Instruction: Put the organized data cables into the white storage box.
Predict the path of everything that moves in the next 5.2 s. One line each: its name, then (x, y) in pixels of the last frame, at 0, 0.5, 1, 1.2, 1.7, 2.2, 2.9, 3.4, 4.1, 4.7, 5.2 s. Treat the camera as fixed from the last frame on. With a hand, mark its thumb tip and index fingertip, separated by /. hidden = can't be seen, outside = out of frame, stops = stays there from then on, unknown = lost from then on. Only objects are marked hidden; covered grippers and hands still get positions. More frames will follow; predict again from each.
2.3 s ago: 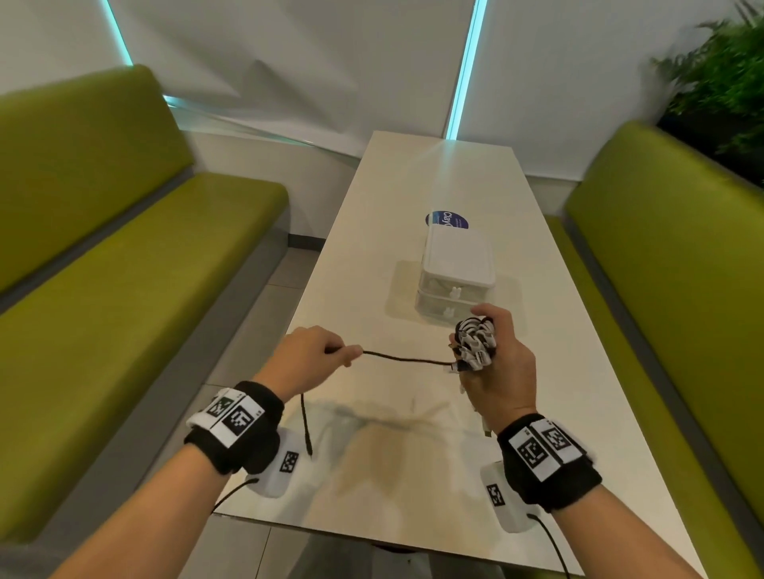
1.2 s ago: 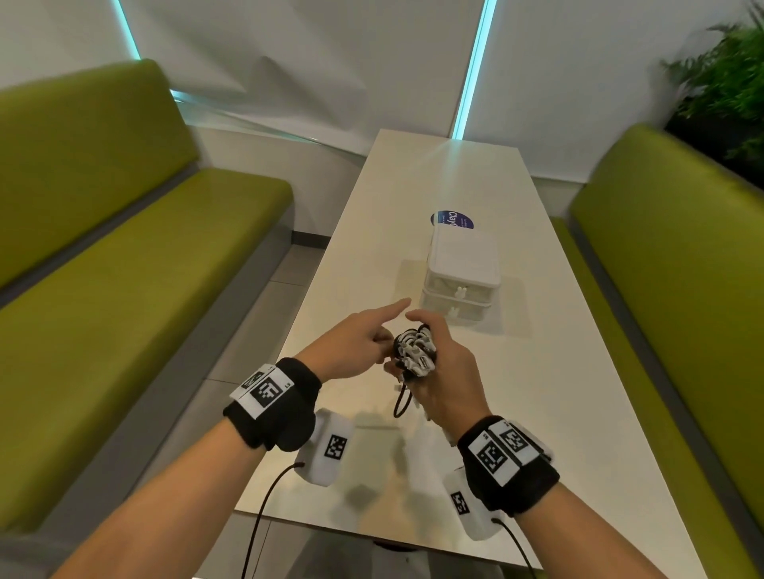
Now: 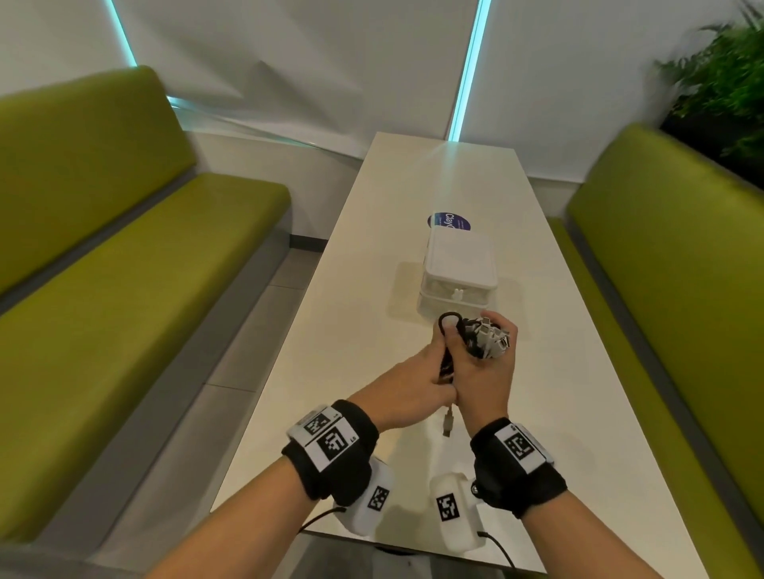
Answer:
bundle of black and white data cables: (473, 346) (476, 349) (481, 330) (490, 327) (489, 343) (482, 433) (483, 423) (486, 420) (488, 422) (435, 415) (448, 426)
white storage box with clear drawers: (458, 271) (458, 271) (458, 271) (458, 271) (465, 288) (453, 357) (449, 348) (451, 347) (454, 352) (445, 348) (439, 348)
left hand: (457, 387)/(463, 316) (478, 398)/(482, 337) (455, 319)/(459, 286) (441, 297)/(432, 264) (443, 314)/(433, 275) (432, 401)/(409, 344) (430, 427)/(434, 429) (438, 418)/(439, 417) (444, 488)/(436, 485) (402, 445)/(432, 443) (398, 449)/(429, 450)
right hand: (447, 326)/(478, 312) (451, 329)/(477, 308) (464, 311)/(471, 309) (475, 316)/(483, 305) (474, 337)/(478, 327) (465, 431)/(474, 403) (469, 427)/(464, 358) (472, 426)/(462, 360) (472, 427)/(463, 357) (424, 417)/(427, 397) (434, 423)/(443, 416)

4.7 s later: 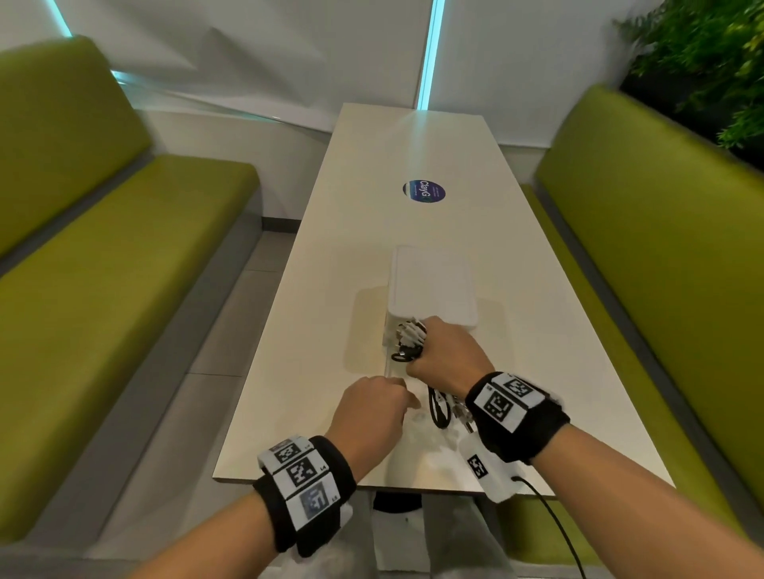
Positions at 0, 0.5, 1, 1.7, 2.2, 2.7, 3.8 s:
bundle of black and white data cables: (425, 364) (438, 374) (436, 380) (443, 390) (438, 389) (439, 386) (416, 375)
white storage box with clear drawers: (431, 297) (422, 300) (408, 301) stops
left hand: (396, 394)/(424, 391) (392, 399)/(422, 398) (409, 405)/(429, 343) (431, 401)/(433, 339) (426, 403)/(430, 337) (441, 415)/(419, 338) (417, 402)/(409, 347)
right hand: (414, 366)/(416, 349) (425, 373)/(432, 366) (409, 373)/(436, 344) (420, 398)/(429, 363) (421, 390)/(425, 377) (425, 388)/(441, 358) (410, 382)/(433, 346)

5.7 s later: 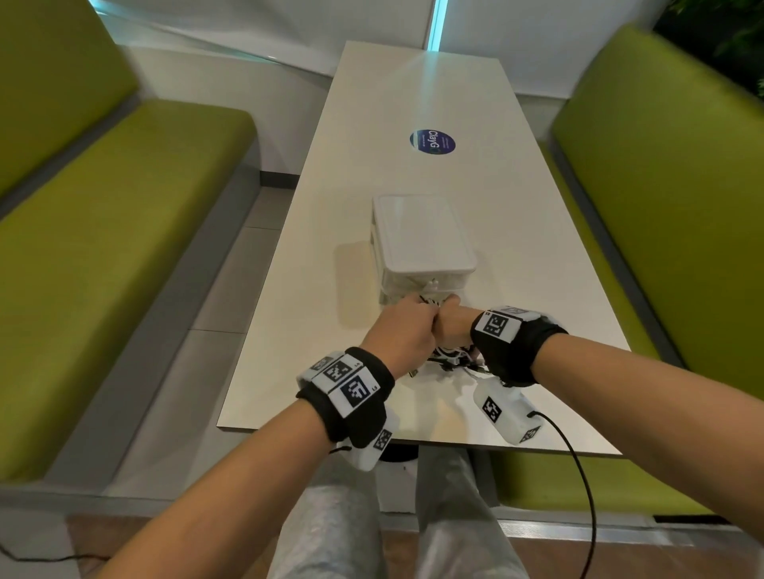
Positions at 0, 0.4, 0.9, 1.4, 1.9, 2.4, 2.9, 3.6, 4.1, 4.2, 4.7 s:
bundle of black and white data cables: (444, 341) (445, 343) (448, 330) (447, 326) (440, 323) (441, 332) (441, 335) (437, 325) (443, 329) stops
left hand: (426, 321)/(442, 317) (431, 331)/(451, 314) (450, 338)/(446, 308) (441, 340)/(431, 316) (443, 328)/(437, 295) (412, 342)/(432, 296) (424, 336)/(435, 298) (439, 355)/(429, 298) (446, 365)/(430, 302) (446, 366)/(432, 303) (417, 359)/(433, 298)
right hand: (434, 335)/(449, 320) (423, 349)/(428, 328) (439, 366)/(446, 298) (435, 357)/(445, 283) (441, 340)/(449, 286) (432, 356)/(450, 295) (440, 390)/(450, 303) (449, 362)/(442, 302) (461, 384)/(441, 374) (459, 376)/(445, 377) (475, 366)/(440, 372)

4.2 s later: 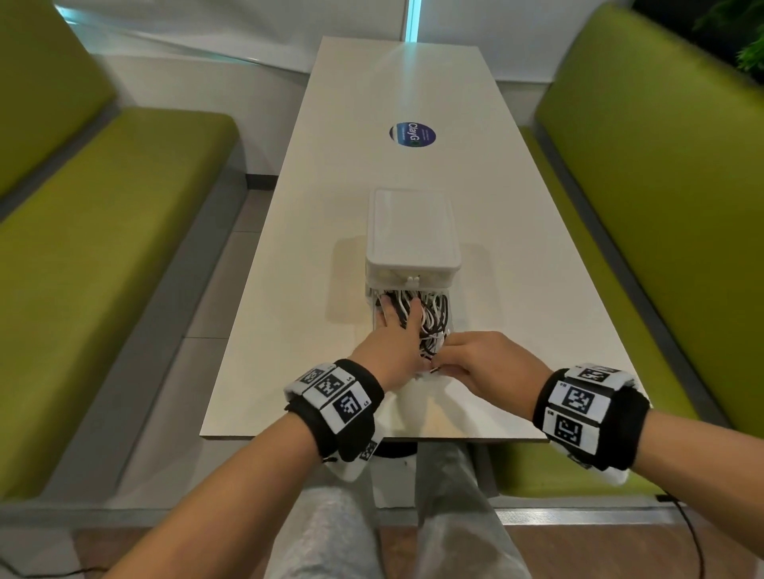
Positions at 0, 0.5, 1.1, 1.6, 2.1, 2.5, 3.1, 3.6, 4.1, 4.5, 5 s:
bundle of black and white data cables: (423, 324) (422, 327) (416, 322) (405, 328) (406, 324) (406, 322) (412, 320) (404, 320) (397, 319) stops
white storage box with clear drawers: (412, 241) (412, 241) (412, 241) (412, 241) (418, 244) (415, 244) (415, 248) (416, 250) (420, 253) stops
left hand: (430, 361)/(413, 298) (399, 356)/(413, 293) (402, 344)/(412, 295) (396, 323)/(412, 262) (379, 275)/(398, 258) (378, 280)/(398, 262) (380, 278)/(399, 262) (378, 281)/(401, 266) stops
right hand: (440, 371)/(427, 372) (457, 359)/(422, 367) (439, 365)/(405, 340) (428, 387)/(406, 334) (428, 365)/(410, 326) (433, 359)/(413, 312) (446, 344)/(446, 310) (436, 348)/(420, 337) (406, 347)/(395, 341) (391, 342)/(379, 340) (398, 336)/(387, 341)

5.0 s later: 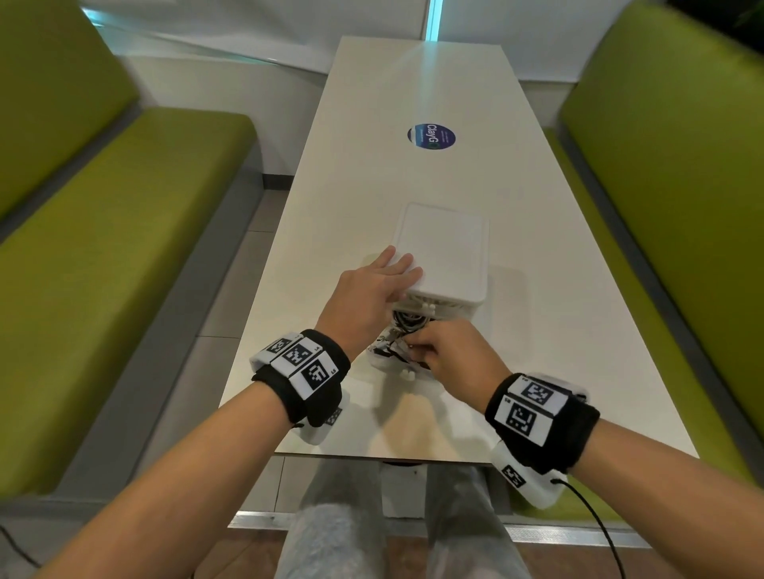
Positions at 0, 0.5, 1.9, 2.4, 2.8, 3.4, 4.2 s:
bundle of black and white data cables: (406, 332) (419, 334) (420, 326) (423, 322) (447, 322) (442, 325) (437, 324)
left hand: (390, 294)/(417, 278) (393, 296)/(418, 280) (401, 292)/(420, 285) (393, 304)/(416, 281) (463, 325)/(425, 267) (411, 322)/(423, 269) (403, 314)/(423, 269)
right hand: (413, 352)/(402, 356) (427, 377)/(414, 378) (468, 365)/(452, 349) (476, 336)/(441, 319) (482, 331)/(459, 323) (485, 345)/(478, 338) (504, 358)/(486, 351)

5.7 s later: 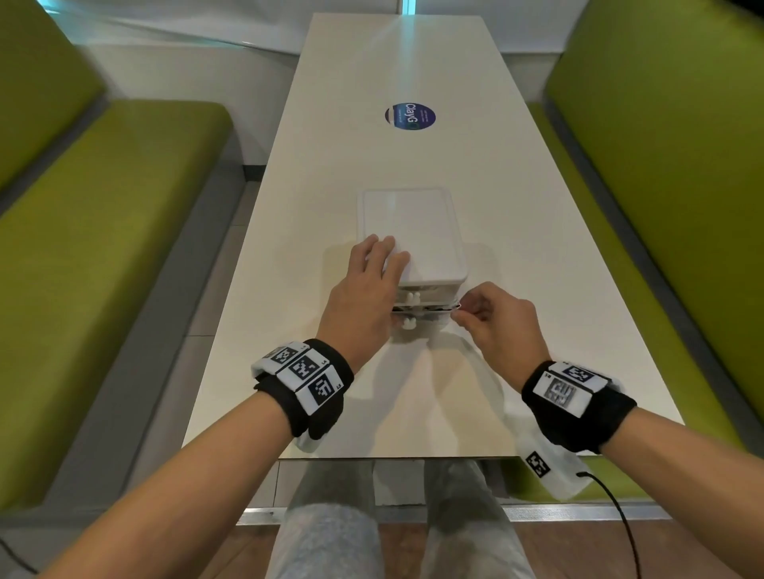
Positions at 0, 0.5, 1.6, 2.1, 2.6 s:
white storage box with clear drawers: (412, 251) (411, 251) (411, 250) (411, 252) (424, 239)
left hand: (389, 320)/(398, 263) (384, 310)/(399, 260) (387, 317)/(397, 264) (387, 329)/(349, 244) (387, 294)/(376, 279)
right hand: (457, 312)/(459, 311) (462, 334)/(465, 334) (447, 303)/(471, 300) (440, 313)/(467, 243) (447, 292)/(468, 284)

